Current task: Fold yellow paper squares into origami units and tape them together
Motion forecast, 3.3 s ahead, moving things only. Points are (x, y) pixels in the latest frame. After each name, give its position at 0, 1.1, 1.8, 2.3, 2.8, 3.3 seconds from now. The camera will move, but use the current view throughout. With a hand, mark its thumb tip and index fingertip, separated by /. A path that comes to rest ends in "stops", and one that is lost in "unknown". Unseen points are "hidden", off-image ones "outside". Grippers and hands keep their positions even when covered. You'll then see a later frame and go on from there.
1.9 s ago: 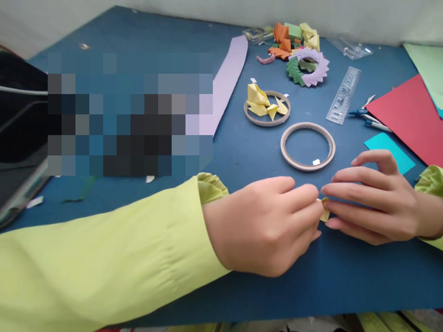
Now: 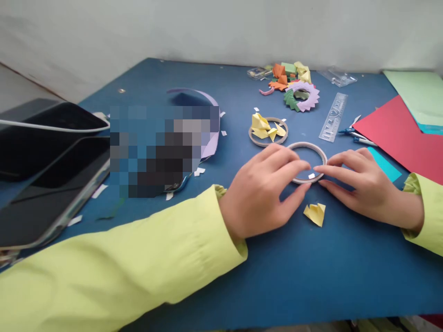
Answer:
thin white tape roll: (305, 162) (308, 167) (300, 168) (292, 166) stops
small piece of tape: hidden hidden hidden (315, 184) (315, 189) (329, 185)
left hand: (308, 184)/(311, 179) (320, 186)/(312, 197) (313, 179)/(302, 194) (310, 188)/(313, 210) (310, 193)/(315, 214) (304, 192)/(303, 219)
right hand: (326, 182)/(317, 173) (331, 184)/(326, 185) (337, 190)/(323, 184) (344, 183)/(318, 187) (345, 190)/(316, 192) (351, 179)/(331, 192)

